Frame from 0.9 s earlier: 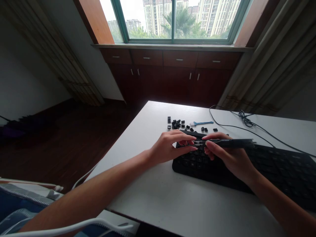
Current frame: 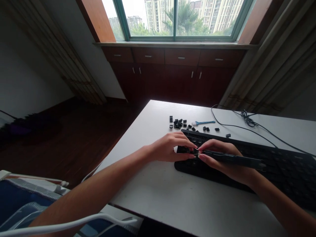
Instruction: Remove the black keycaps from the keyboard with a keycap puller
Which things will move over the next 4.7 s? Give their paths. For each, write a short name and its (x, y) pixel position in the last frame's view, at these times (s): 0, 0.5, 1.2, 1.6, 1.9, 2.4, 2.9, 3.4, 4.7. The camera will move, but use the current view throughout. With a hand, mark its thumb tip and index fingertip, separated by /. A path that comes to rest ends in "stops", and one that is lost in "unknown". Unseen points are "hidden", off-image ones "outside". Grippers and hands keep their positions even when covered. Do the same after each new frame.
left hand: (193, 159)/(199, 150) (190, 174)/(197, 159) (191, 169)/(195, 160) (187, 167)/(195, 160) (187, 167)/(194, 159) (191, 161)/(193, 155) (188, 167)/(189, 160) (189, 166)/(189, 164) (190, 166)/(192, 163)
right hand: (201, 158)/(200, 153) (201, 164)/(200, 161) (201, 169)/(198, 162) (200, 168)/(198, 161) (199, 163)/(196, 158) (201, 165)/(199, 158) (201, 164)/(201, 162) (202, 163)/(201, 160) (205, 162)/(203, 162)

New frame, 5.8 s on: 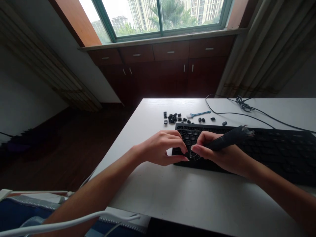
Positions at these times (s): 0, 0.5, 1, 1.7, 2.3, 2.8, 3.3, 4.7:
dark keycap puller with wire loop: (224, 142) (216, 138) (208, 135) (196, 136) (199, 133) (219, 135) (205, 135) (195, 139)
right hand: (192, 150)/(200, 152) (189, 147)/(194, 151) (185, 144)/(195, 153) (180, 148)/(189, 155) (185, 145)/(187, 151) (191, 139)/(197, 146) (188, 143)/(199, 155) (195, 150)/(194, 147)

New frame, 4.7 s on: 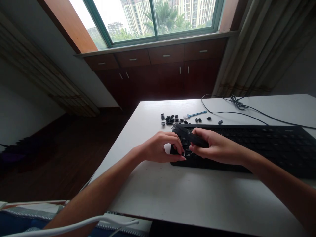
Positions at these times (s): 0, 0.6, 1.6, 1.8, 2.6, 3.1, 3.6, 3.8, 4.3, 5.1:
dark keycap puller with wire loop: (192, 138) (193, 138) (190, 141) (194, 143) (195, 144) (196, 140) (194, 139) (192, 140) (185, 141) (188, 142)
left hand: (184, 161)/(181, 155) (184, 162)/(180, 156) (182, 161)/(178, 155) (183, 161)/(178, 156) (199, 173)/(199, 140) (193, 159)/(199, 134) (183, 160)/(188, 153) (184, 161)/(188, 153) (183, 161)/(185, 156) (183, 162)/(185, 155)
right hand: (192, 150)/(192, 147) (193, 153)/(194, 153) (193, 154)/(191, 157) (193, 154)/(193, 157) (193, 154)/(193, 157) (189, 151)/(193, 153) (194, 152)/(191, 152) (193, 153)/(190, 153) (192, 154)/(187, 154) (192, 155)/(187, 155)

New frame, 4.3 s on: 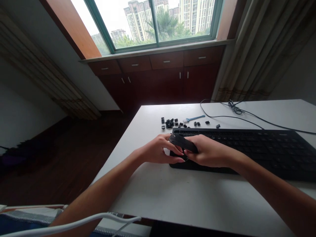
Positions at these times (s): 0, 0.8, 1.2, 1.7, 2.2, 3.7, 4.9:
dark keycap puller with wire loop: (184, 144) (187, 145) (193, 145) (193, 150) (193, 150) (194, 148) (189, 145)
left hand: (182, 163)/(184, 158) (182, 164)/(183, 158) (191, 171)/(188, 145) (192, 162)/(194, 135) (190, 160)/(194, 136) (190, 160)/(195, 140) (180, 166)/(187, 146)

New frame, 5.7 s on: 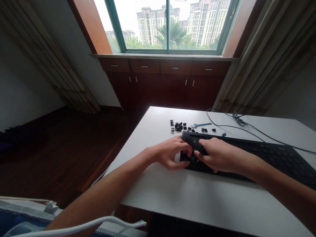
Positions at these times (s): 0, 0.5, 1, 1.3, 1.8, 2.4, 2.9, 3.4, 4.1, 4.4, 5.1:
dark keycap puller with wire loop: (195, 144) (198, 143) (210, 149) (209, 147) (217, 140) (232, 139) (235, 138) (240, 135) (230, 128) (234, 130) (229, 128)
left hand: (187, 164)/(191, 158) (198, 176)/(206, 146) (202, 163)/(205, 143) (201, 162)/(206, 145) (201, 159)/(204, 144) (196, 164)/(198, 159) (180, 128)/(180, 123) (188, 126)/(189, 123) (186, 122)/(188, 121) (185, 121)/(187, 120) (188, 124)/(190, 122)
right hand: (197, 157)/(199, 159) (196, 157)/(207, 167) (196, 154)/(206, 167) (193, 152)/(195, 161) (197, 146)/(201, 158) (208, 137)/(217, 155) (211, 134)/(218, 151) (214, 131)/(222, 147) (213, 133)/(209, 134) (216, 135)/(211, 133) (223, 126)/(216, 131)

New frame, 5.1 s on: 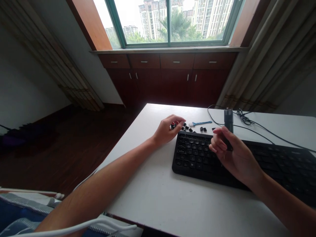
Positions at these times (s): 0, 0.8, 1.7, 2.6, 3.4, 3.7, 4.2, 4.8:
dark keycap puller with wire loop: (229, 130) (210, 145) (198, 133) (200, 135) (204, 134) (208, 140) (213, 135) (224, 134)
left hand: (183, 123)/(186, 122) (189, 139)/(195, 128) (184, 130)/(185, 124) (189, 137)/(190, 129) (190, 140)/(189, 130) (197, 144)/(196, 134) (190, 139)/(190, 131) (174, 176)/(196, 138)
right hand: (222, 127)/(214, 134) (206, 137)/(199, 135) (213, 141)/(203, 130) (207, 141)/(208, 134) (214, 134)/(212, 130) (205, 145)/(203, 135) (217, 132)/(211, 132) (221, 130)/(216, 132)

